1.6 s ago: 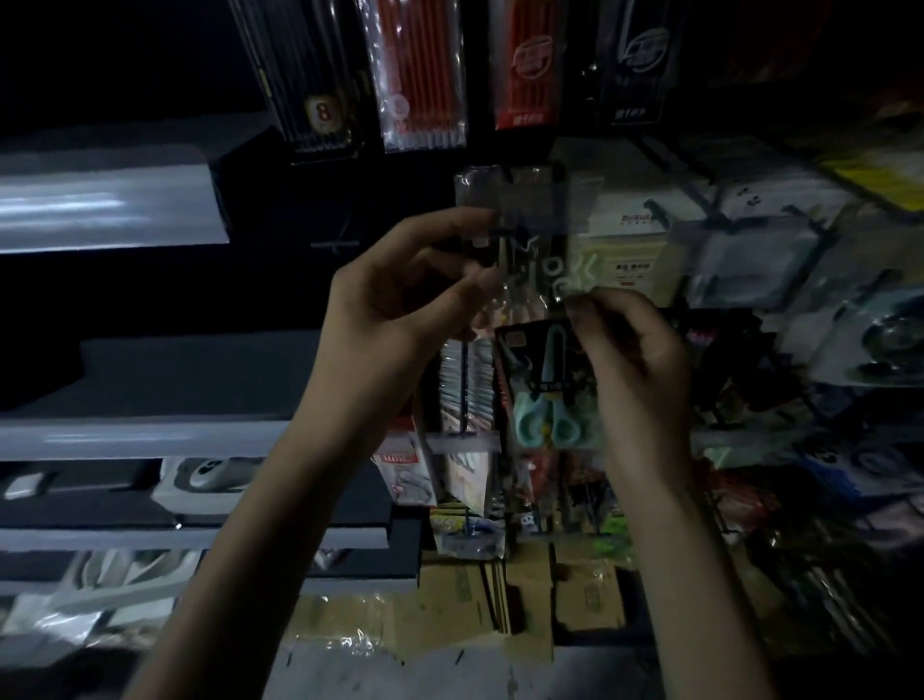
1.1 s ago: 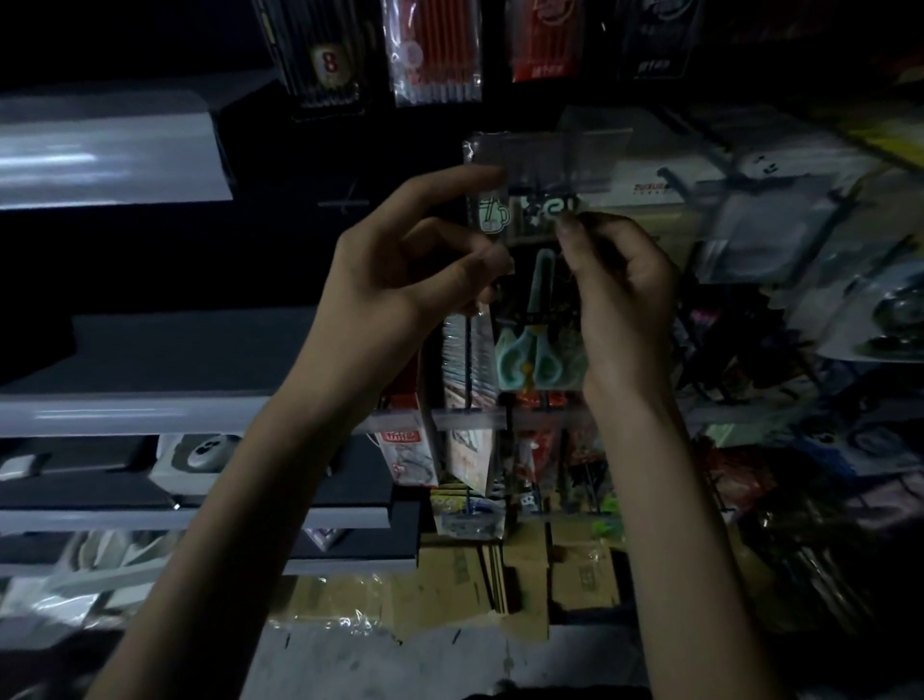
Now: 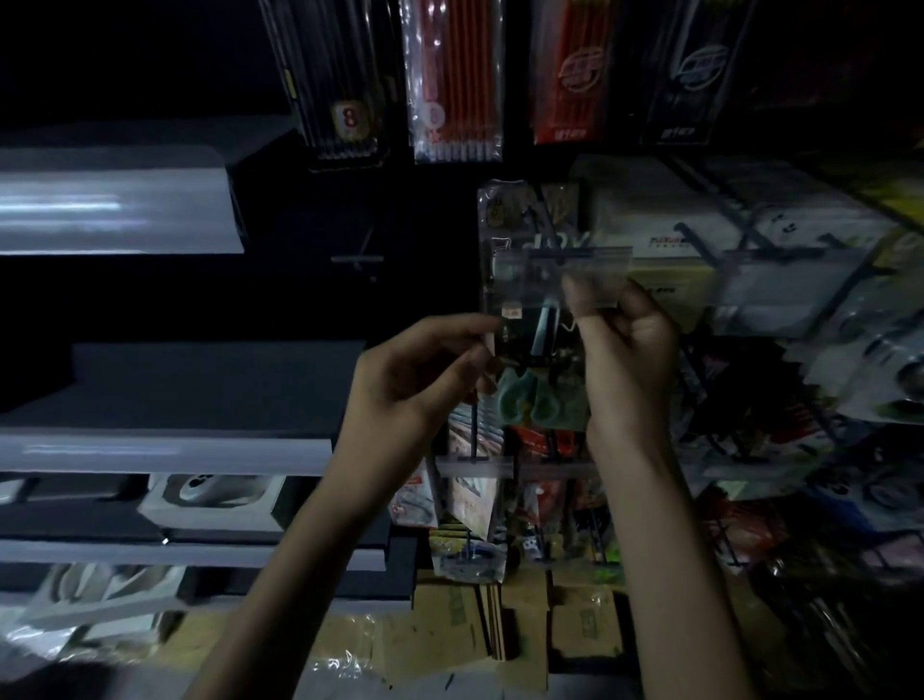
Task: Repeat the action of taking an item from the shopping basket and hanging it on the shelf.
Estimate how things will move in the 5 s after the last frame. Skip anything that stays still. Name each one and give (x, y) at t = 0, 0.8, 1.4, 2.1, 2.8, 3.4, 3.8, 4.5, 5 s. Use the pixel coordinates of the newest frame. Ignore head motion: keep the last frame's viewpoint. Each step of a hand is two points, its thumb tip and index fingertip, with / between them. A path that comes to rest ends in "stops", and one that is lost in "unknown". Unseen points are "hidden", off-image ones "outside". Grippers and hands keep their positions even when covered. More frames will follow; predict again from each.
teal scissors pack: (537, 339) (538, 348) (532, 340) (528, 312) (526, 294) (527, 286) (526, 288) (525, 287) (528, 306)
left hand: (476, 358)/(492, 331) (497, 370)/(493, 348) (491, 375)/(485, 362) (489, 341)/(490, 332) (477, 352)/(483, 329) (496, 350)/(483, 338) (492, 347)/(488, 339) (492, 349)/(490, 344) (484, 369)/(466, 352)
right hand: (576, 282)/(574, 287) (580, 329)/(594, 309) (554, 372)/(591, 331) (545, 339)/(582, 313) (544, 361)/(576, 311) (546, 345)/(575, 330) (546, 338)/(556, 337) (543, 336)/(562, 339) (555, 384)/(577, 362)

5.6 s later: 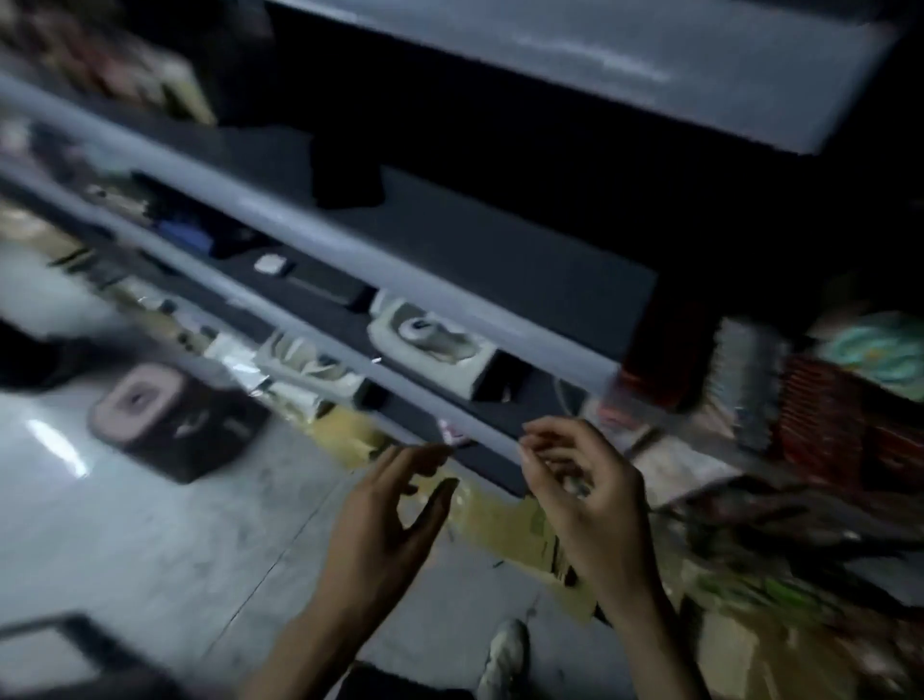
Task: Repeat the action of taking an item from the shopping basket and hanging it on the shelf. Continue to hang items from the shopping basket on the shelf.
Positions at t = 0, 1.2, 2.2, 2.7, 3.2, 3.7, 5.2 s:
left hand: (453, 476)/(457, 454) outside outside outside outside outside outside
right hand: (523, 452)/(525, 438) outside outside outside outside outside outside

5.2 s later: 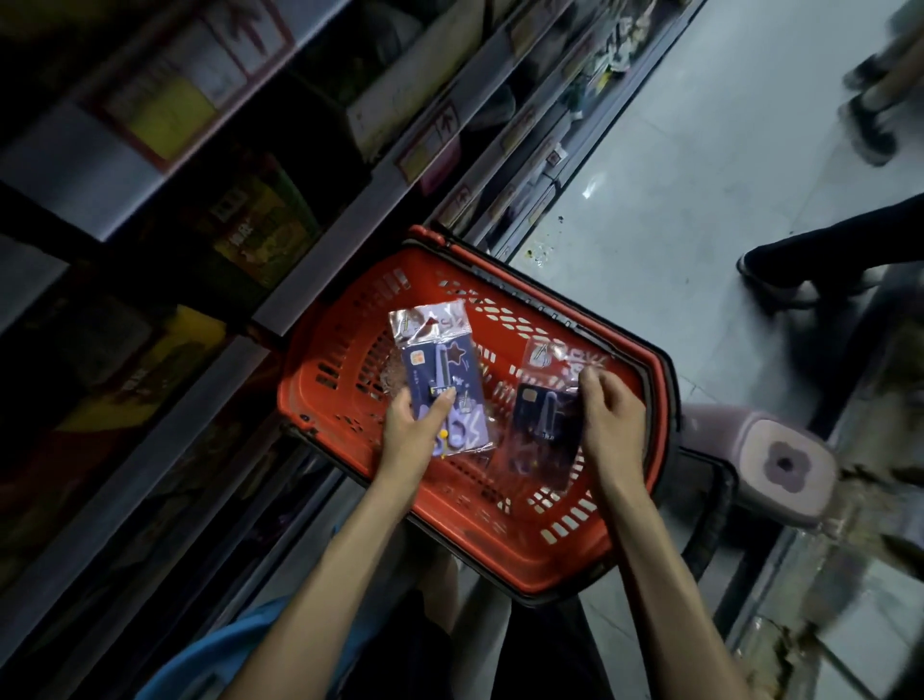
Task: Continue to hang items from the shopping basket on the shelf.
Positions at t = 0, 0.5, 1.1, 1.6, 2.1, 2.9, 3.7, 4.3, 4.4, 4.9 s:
purple scissors pack: (440, 378) (440, 327) (869, 515) hidden hidden hidden hidden hidden hidden hidden
purple scissors pack: (546, 416) (603, 395) outside hidden hidden hidden hidden hidden hidden hidden
left hand: (450, 393)/(446, 383) (448, 357)/(445, 336) (850, 563)/(864, 500) outside unknown
right hand: (588, 367)/(566, 377) (668, 361)/(659, 359) outside unknown

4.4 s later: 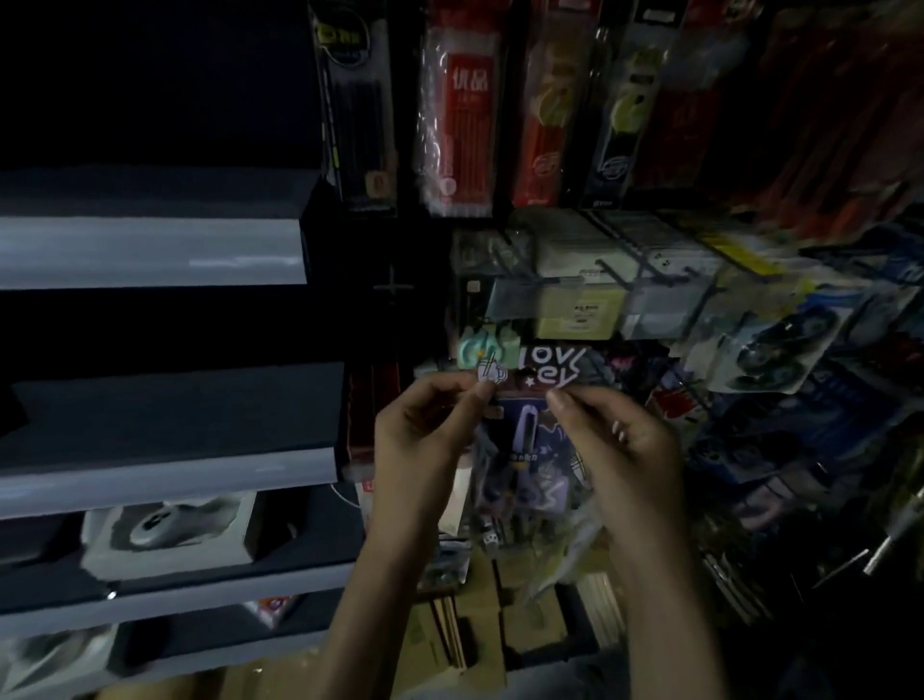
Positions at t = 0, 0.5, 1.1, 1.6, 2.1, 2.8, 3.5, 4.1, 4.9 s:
purple scissors pack: (527, 436) (578, 410) (557, 377) (536, 356) (534, 352) (533, 353) (528, 346) (522, 343) (512, 314)
purple scissors pack: (566, 546) (596, 506) (573, 461) (541, 434) (536, 429) (543, 434) (565, 442) (570, 485) (556, 476)
left hand: (480, 391)/(488, 393) (496, 333)/(478, 304) (489, 309)/(496, 284) (495, 301)/(503, 282) (494, 303)/(500, 281) (470, 326)/(490, 316) (481, 386)/(471, 375) (487, 394)/(474, 378) (477, 355)/(467, 341)
right hand: (561, 396)/(554, 393) (592, 370)/(589, 367) (564, 329)/(567, 337) (540, 305)/(537, 310) (545, 302)/(537, 308) (539, 300)/(540, 309) (535, 321)/(535, 322) (525, 372)/(538, 374) (512, 332)/(521, 341)

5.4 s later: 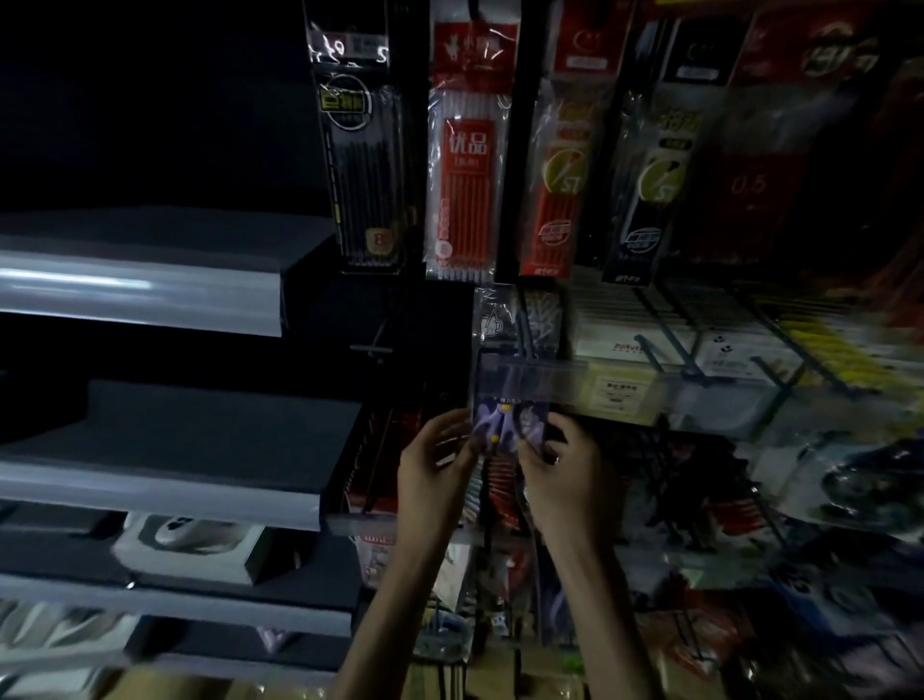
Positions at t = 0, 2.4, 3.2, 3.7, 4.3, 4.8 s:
purple scissors pack: (552, 592) (591, 646) (584, 606) (578, 583) (559, 540) (520, 479)
left hand: (481, 433)/(472, 412) (554, 662)/(568, 647) (534, 551)/(539, 542) (506, 483)/(506, 464) (523, 406)/(520, 377) (500, 408)/(509, 357)
right hand: (508, 429)/(540, 408) (710, 540)/(668, 532) (615, 530)/(611, 519) (602, 510)/(598, 509) (576, 481)/(576, 482) (544, 403)/(536, 413)

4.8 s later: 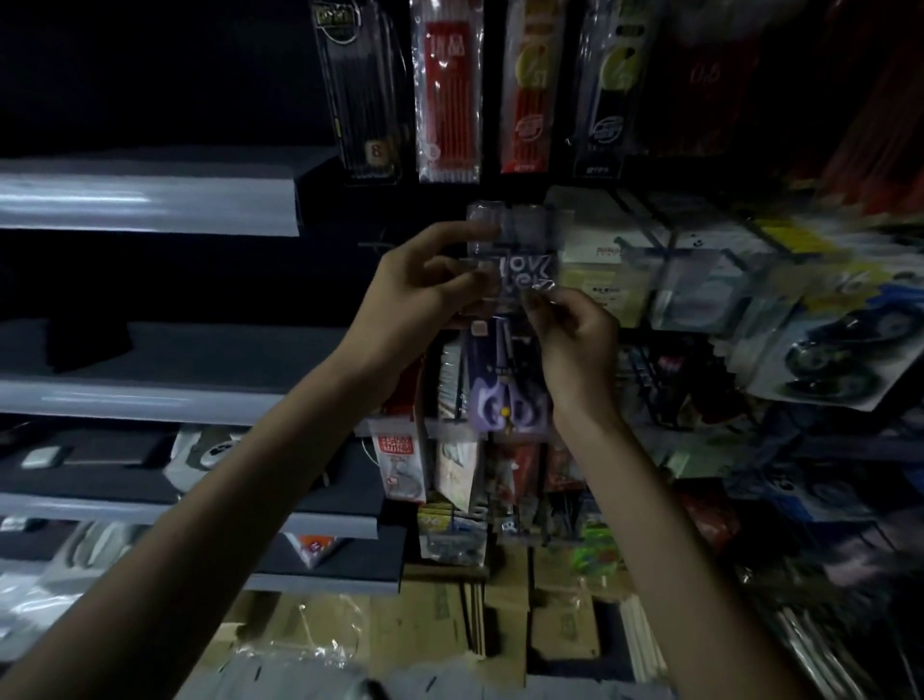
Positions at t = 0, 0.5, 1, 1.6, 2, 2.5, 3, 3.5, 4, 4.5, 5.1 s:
purple scissors pack: (510, 351) (503, 338) (503, 334) (506, 328) (509, 326) (506, 333) (507, 332) (505, 312) (505, 297) stops
left hand: (487, 278)/(493, 238) (485, 279)/(492, 239) (482, 277)/(489, 238) (464, 301)/(481, 285) (466, 327)/(478, 310) (469, 339)/(474, 336) (466, 355)/(466, 352) (469, 352)/(467, 352) (468, 331)/(466, 328) (475, 354)/(468, 335) (476, 360)/(465, 328)
right hand: (529, 290)/(524, 303) (526, 274)/(522, 282) (529, 274)/(524, 278) (529, 282)/(528, 282) (528, 277)/(534, 284) (531, 278)/(534, 283) (523, 350)/(545, 337) (515, 339)/(536, 331) (513, 316)/(536, 313) (516, 361)/(533, 323) (513, 364)/(539, 318)

